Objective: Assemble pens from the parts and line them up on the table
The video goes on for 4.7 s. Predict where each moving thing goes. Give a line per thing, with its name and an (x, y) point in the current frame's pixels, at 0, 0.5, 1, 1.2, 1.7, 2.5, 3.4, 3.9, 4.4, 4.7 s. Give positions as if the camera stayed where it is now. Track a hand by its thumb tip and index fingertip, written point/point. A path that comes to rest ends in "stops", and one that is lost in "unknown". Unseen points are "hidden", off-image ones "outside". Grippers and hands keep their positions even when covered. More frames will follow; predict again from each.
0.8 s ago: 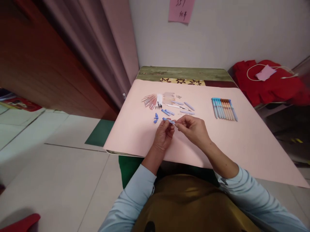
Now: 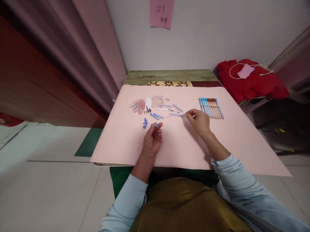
blue upper pen barrel: (156, 125) (157, 125) (158, 125) (158, 125) (157, 123) (158, 126) (161, 126) (162, 127) (163, 130) (164, 126)
left hand: (155, 125)/(157, 125) (156, 124)/(157, 124) (156, 123)/(158, 124) (156, 124)/(158, 124) (155, 122)/(158, 123) (160, 125)/(161, 127) (164, 126)/(163, 126) (157, 123)/(160, 125) (157, 125)/(159, 126) (162, 125)/(163, 125)
right hand: (186, 115)/(186, 116) (177, 110)/(177, 111) (178, 111)/(179, 109) (176, 111)/(178, 110) (167, 125)/(168, 125) (162, 128)/(164, 130) (169, 130)/(172, 128) (166, 129)/(168, 130) (167, 134)/(169, 135) (167, 129)/(169, 130)

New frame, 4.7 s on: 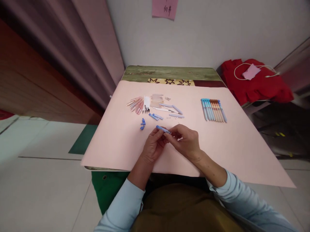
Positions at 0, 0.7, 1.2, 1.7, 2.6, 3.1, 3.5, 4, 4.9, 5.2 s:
blue upper pen barrel: (163, 130) (159, 126) (157, 125) (157, 125) (144, 118) (150, 121) (151, 122) (159, 122) (161, 125) (160, 122)
pale blue lower pen barrel: (176, 116) (176, 116) (176, 116) (176, 116) (179, 135) (179, 136) (182, 137) (181, 137) (179, 135) (177, 127)
white ink refill: (162, 109) (162, 109) (164, 110) (167, 127) (158, 120) (163, 123) (163, 124) (169, 127) hidden hidden
left hand: (161, 129)/(162, 128) (160, 125)/(159, 124) (158, 125)/(159, 123) (158, 126)/(160, 124) (143, 119)/(147, 113) (149, 121)/(152, 115) (150, 122)/(153, 117) (159, 123)/(162, 119) (165, 125)/(167, 124) (158, 120)/(160, 120)
right hand: (166, 134)/(169, 135) (181, 110)/(180, 112) (178, 111)/(178, 111) (173, 131)/(173, 132) (184, 141)/(183, 140) (186, 142)/(184, 141) (189, 143)/(187, 141) (186, 142)/(184, 139) (187, 140)/(186, 137) (177, 128)/(179, 124)

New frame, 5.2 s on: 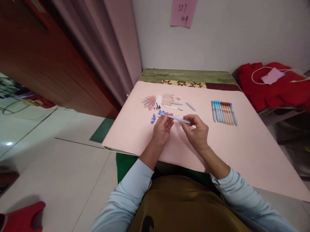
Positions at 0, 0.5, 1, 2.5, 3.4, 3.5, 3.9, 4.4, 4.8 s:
blue upper pen barrel: (168, 115) (164, 111) (164, 109) (166, 111) (166, 110) (166, 110) (161, 109) (162, 116) (164, 116)
pale blue lower pen barrel: (183, 121) (177, 113) (176, 112) (179, 115) (179, 116) (179, 116) (175, 116) (163, 130) (173, 126)
left hand: (167, 114)/(168, 114) (167, 111)/(167, 110) (168, 110)/(166, 110) (172, 112)/(171, 112) (172, 112)/(172, 114) (173, 112)/(172, 114) (166, 112)/(167, 113) (161, 120)/(165, 122) (168, 119)/(168, 120)
right hand: (183, 122)/(184, 118) (180, 115)/(182, 117) (178, 117)/(180, 116) (178, 118)/(179, 119) (175, 119)/(177, 120) (176, 120)/(177, 120) (176, 120)/(177, 120) (201, 105)/(199, 105) (175, 121)/(177, 124)

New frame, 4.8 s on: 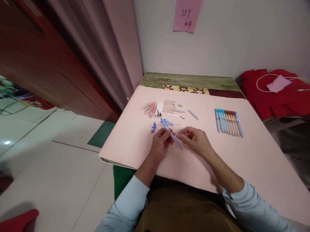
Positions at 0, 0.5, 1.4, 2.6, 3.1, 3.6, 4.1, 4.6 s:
blue upper pen barrel: (166, 127) (168, 127) (176, 129) (190, 134) (230, 121) (246, 116) (239, 116) (239, 117)
pale blue lower pen barrel: (177, 142) (175, 138) (187, 139) (200, 147) (234, 136) (249, 126) (241, 126) (242, 128)
blue pen clip cap: (153, 130) (153, 130) (161, 130) (188, 129) (230, 115) (246, 110) (238, 110) (238, 111)
left hand: (170, 131)/(170, 131) (175, 134)/(175, 135) (162, 131)/(159, 129) (194, 137)/(196, 127) (198, 140)/(191, 116) (163, 136)/(160, 131) (163, 136)/(161, 132) (163, 138)/(162, 134)
right hand: (178, 134)/(180, 136) (176, 142)/(175, 143) (189, 144)/(188, 141) (198, 151)/(198, 149) (235, 142)/(233, 140) (250, 127)/(250, 129) (245, 125)/(244, 126) (228, 112)/(225, 111)

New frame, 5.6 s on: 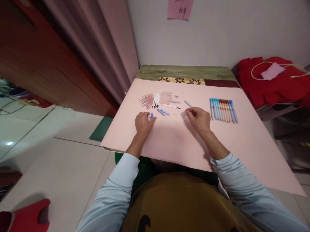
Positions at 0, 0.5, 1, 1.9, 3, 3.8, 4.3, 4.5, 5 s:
pale blue lower pen barrel: (175, 102) (175, 102) (175, 102) (187, 101) (188, 111) hidden hidden hidden (187, 110)
blue pen clip cap: (152, 116) (152, 116) (152, 116) (152, 116) (166, 120) (162, 120) stops
white ink refill: hidden hidden (170, 106) (170, 106) (170, 106) (170, 106) (168, 105) (172, 105) (197, 105)
left hand: (154, 118)/(151, 115) (151, 119)/(148, 114) (149, 117)/(147, 114) (147, 116)/(147, 114) (165, 121)/(169, 118) (159, 119)/(161, 118) (159, 120)/(160, 118) (164, 121)/(162, 117) (164, 108)/(166, 109)
right hand: (188, 111)/(187, 112) (193, 118)/(194, 116) (182, 112)/(180, 113) (189, 105)/(190, 104) (193, 113)/(191, 112) (176, 107)/(177, 108) (176, 106)/(176, 106) (179, 110)/(179, 110) (200, 102)/(200, 104)

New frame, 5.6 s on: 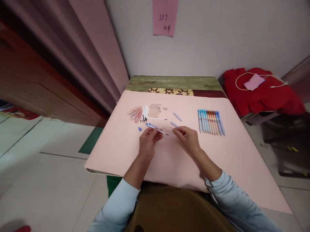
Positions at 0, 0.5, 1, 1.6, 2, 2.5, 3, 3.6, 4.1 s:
pale blue lower pen barrel: (174, 125) (178, 126) (173, 129) (172, 132) (181, 126) (180, 128) (178, 130) stops
white ink refill: (162, 132) (157, 121) (159, 123) (163, 124) (176, 122) (175, 123) stops
blue upper pen barrel: hidden hidden hidden hidden (153, 127) (153, 127) (155, 127) (146, 140) (142, 139)
left hand: (158, 129)/(156, 131) (153, 118)/(152, 122) (155, 119)/(154, 123) (168, 124)/(164, 127) (148, 128)/(145, 125) (138, 135)/(138, 133) (139, 137)/(138, 134) (146, 141)/(146, 137) (145, 140)/(147, 135)
right hand: (173, 131)/(173, 132) (182, 129)/(181, 130) (178, 133)/(177, 132) (175, 136)/(174, 134) (185, 128)/(185, 128) (173, 126)/(172, 127) (160, 130)/(161, 129) (151, 143)/(152, 140) (154, 126)/(153, 125)

